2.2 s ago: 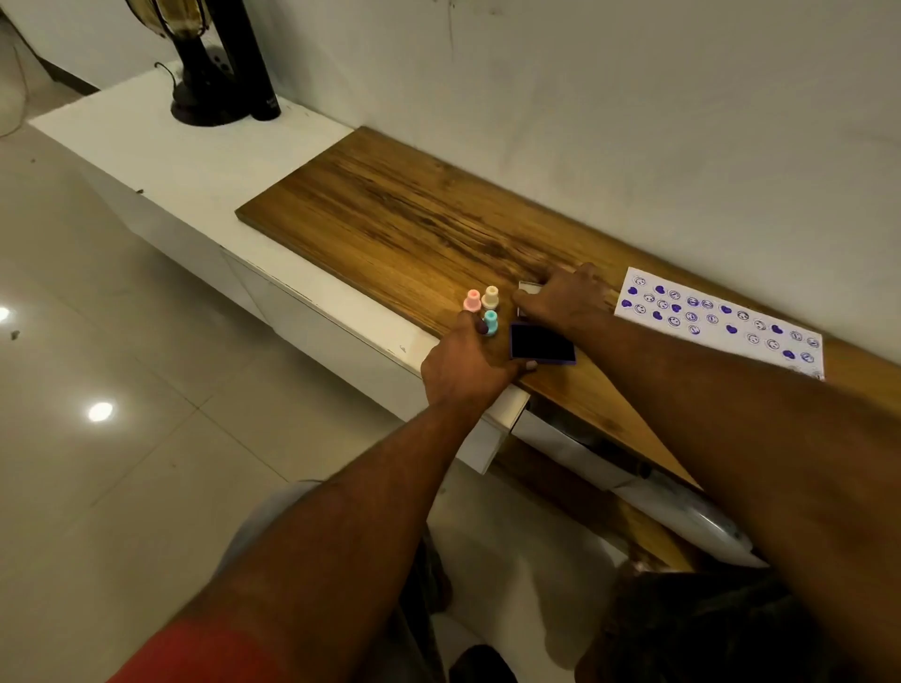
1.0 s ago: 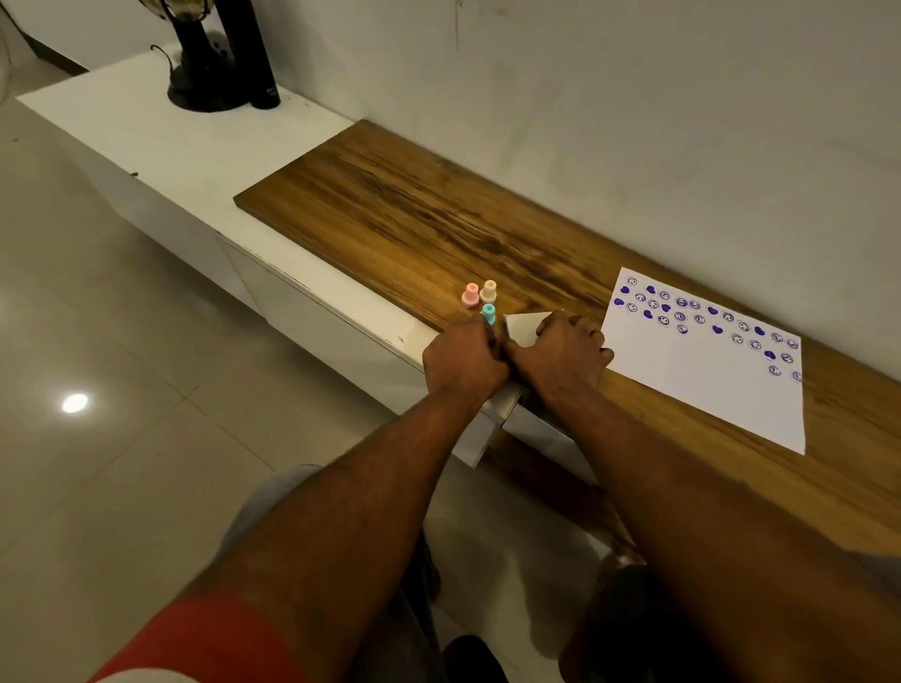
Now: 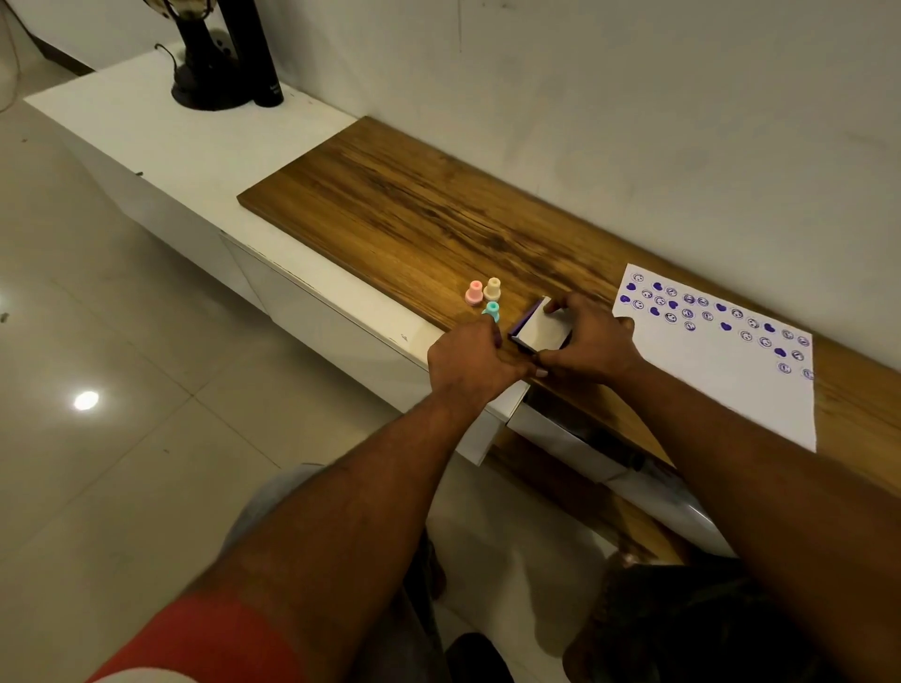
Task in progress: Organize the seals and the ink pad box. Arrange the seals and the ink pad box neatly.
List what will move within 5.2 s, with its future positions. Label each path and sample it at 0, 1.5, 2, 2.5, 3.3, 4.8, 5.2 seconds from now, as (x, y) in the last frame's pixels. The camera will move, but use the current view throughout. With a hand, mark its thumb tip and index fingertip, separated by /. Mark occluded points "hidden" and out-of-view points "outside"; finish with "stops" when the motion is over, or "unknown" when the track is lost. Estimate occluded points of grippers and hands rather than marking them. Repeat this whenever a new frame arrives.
ink pad box with white lid: (542, 327) (545, 315) (586, 252) (590, 249) (591, 241) stops
cream seal stamp: (493, 289) (493, 289) (493, 289) (493, 289) (493, 289) (571, 214) (570, 214)
left hand: (545, 361)/(497, 341) (552, 362)/(503, 338) (601, 345)/(553, 325) (606, 350)/(559, 334) (462, 249)/(454, 246) (451, 288)/(461, 266) (453, 287)/(457, 265)
right hand: (534, 356)/(552, 308) (529, 344)/(545, 304) (565, 279)/(583, 248) (573, 277)/(592, 245) (518, 284)/(510, 254) (562, 220)/(578, 212) (566, 264)/(600, 214)

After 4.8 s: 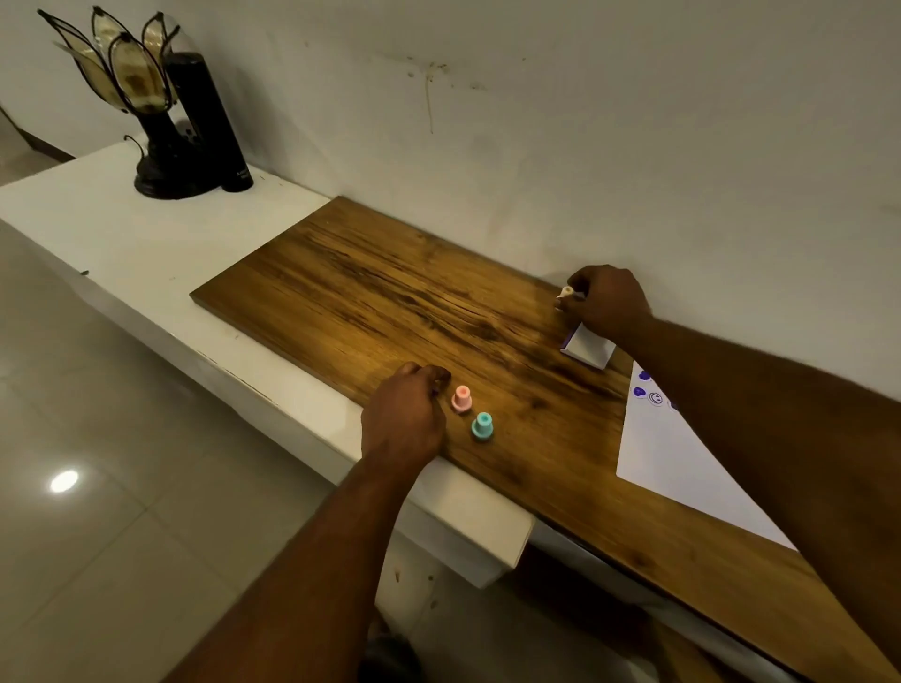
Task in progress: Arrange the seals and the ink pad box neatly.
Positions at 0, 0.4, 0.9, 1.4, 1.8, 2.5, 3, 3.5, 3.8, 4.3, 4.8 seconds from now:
pink seal stamp: (462, 399) (462, 399) (462, 399) (460, 399) (530, 320) (556, 310) stops
teal seal stamp: (483, 425) (483, 425) (483, 425) (483, 425) (483, 425) (483, 425) (483, 425) (480, 421) (518, 351) (548, 326) (554, 329)
left hand: (433, 394)/(443, 364) (435, 392)/(438, 364) (434, 393)/(439, 363) (436, 394)/(441, 369) (433, 393)/(444, 367) (433, 391)/(443, 365) (432, 392)/(445, 366) (454, 407)/(446, 364) (463, 390)/(452, 342) (467, 389)/(457, 346) (472, 416)/(455, 361)
right hand: (556, 302)/(573, 290) (566, 357)/(599, 293) (560, 348)/(593, 292) (453, 393)/(446, 368) (520, 324)/(521, 306) (549, 312)/(554, 291) (533, 306)/(546, 279) (480, 425)/(473, 400) (514, 352)/(521, 341) (545, 329)/(557, 325) (667, 387)/(677, 372)

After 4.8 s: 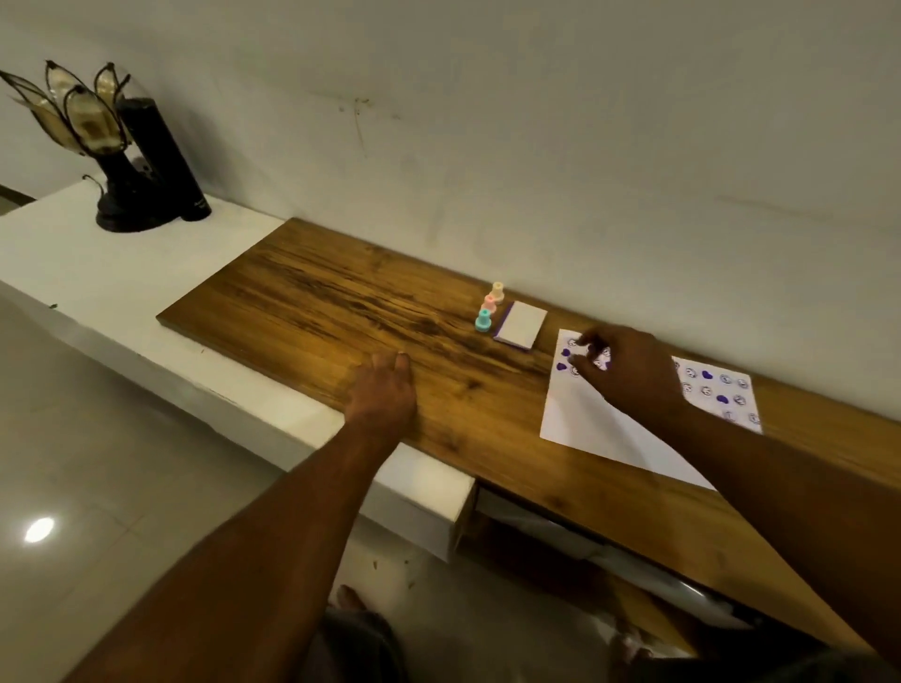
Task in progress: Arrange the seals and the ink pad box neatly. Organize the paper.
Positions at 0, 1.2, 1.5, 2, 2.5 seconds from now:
white paper with purple stamps: (641, 420) (704, 421) (705, 422) (697, 423) (691, 422)
left hand: (415, 400)/(398, 355) (568, 436)/(561, 401) stops
right hand: (570, 357)/(579, 345) (707, 467)/(721, 416) (706, 467)/(722, 416) (700, 468)/(718, 417) (699, 456)/(719, 413)

